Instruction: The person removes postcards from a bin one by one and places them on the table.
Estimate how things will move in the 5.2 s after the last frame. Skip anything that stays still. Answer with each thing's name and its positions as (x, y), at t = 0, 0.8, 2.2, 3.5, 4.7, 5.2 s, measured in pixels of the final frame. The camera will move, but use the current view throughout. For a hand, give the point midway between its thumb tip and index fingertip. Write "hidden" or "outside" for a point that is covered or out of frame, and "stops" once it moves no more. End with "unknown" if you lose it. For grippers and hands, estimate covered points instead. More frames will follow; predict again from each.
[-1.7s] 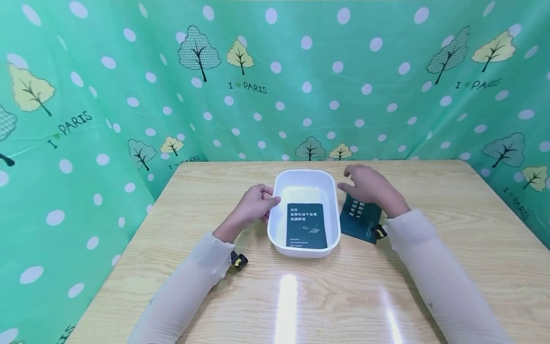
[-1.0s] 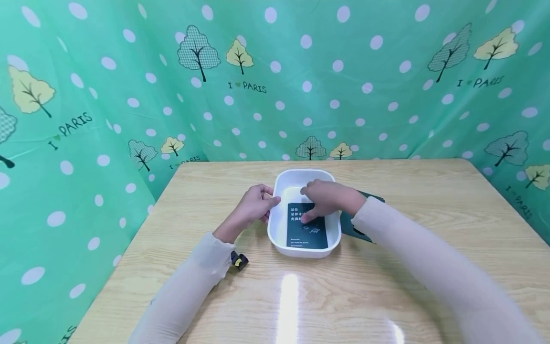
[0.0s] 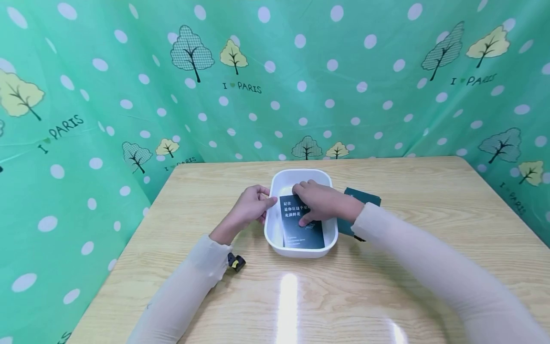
dark green postcard with planet drawing: (302, 222) (312, 192) (366, 197) (357, 215) (352, 210) (352, 210)
right hand: (292, 210) (314, 167) (368, 175) (359, 200) (315, 180) (299, 199)

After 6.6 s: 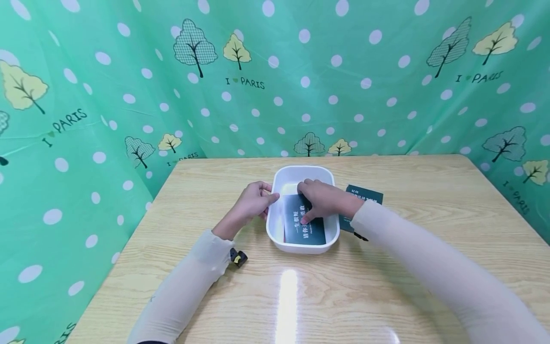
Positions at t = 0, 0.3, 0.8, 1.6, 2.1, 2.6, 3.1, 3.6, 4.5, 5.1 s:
dark green postcard with two sideways text lines: (303, 220) (302, 216) (303, 210) (314, 187) (335, 174) (354, 175) (365, 188) (363, 202) (358, 212) (350, 218)
right hand: (295, 208) (295, 197) (299, 183) (316, 158) (342, 145) (363, 148) (372, 161) (367, 178) (362, 196) (349, 184)

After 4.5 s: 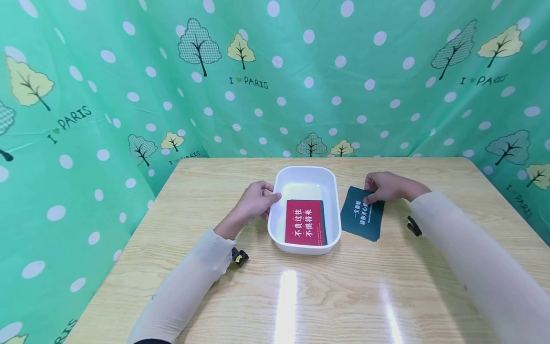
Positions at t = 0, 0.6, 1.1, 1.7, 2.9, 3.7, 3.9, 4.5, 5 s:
red postcard with white text: (304, 223) (304, 223) (304, 223) (304, 223) (304, 223) (300, 213) (297, 210) (300, 198) (310, 184)
right hand: (364, 197) (352, 184) (321, 175) (305, 189) (305, 215) (300, 195) (301, 190) (306, 174) (318, 157)

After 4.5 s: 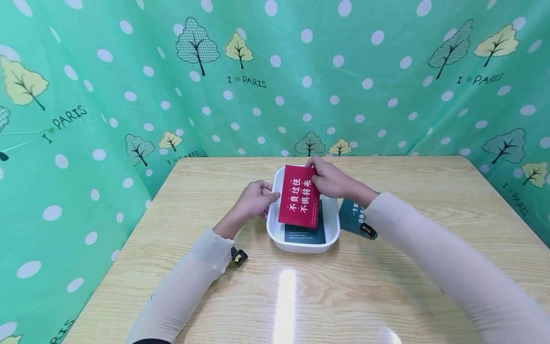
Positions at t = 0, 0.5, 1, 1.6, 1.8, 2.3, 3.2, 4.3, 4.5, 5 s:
red postcard with white text: (300, 197) (309, 183) (329, 173) (356, 171) (362, 175) (365, 193) (362, 209) (357, 216) stops
right hand: (305, 173) (317, 156) (339, 145) (369, 147) (375, 151) (372, 172) (366, 196) (349, 176) (341, 166) (308, 181)

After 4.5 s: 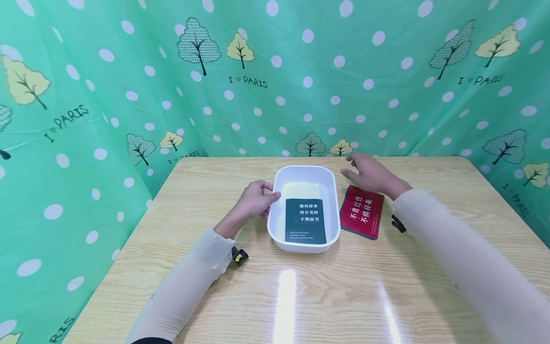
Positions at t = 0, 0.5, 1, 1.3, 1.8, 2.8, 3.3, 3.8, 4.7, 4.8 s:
dark green postcard with three text lines: (305, 222) (305, 222) (305, 222) (305, 222) (305, 221) (303, 213) (304, 199) (312, 182) (354, 170) (360, 171)
right hand: (342, 166) (309, 181) (301, 199) (301, 207) (303, 213) (300, 193) (309, 173) (324, 156) (373, 148) (377, 150)

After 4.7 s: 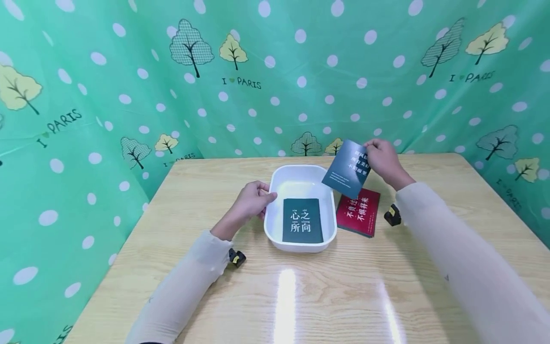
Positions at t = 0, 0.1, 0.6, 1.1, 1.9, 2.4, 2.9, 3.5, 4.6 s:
dark green postcard with three text lines: (348, 169) (354, 170) (363, 190) (357, 203) (356, 209) (352, 211) stops
right hand: (367, 147) (371, 149) (373, 169) (362, 188) (360, 196) (352, 179) (327, 167) (300, 187) (297, 210)

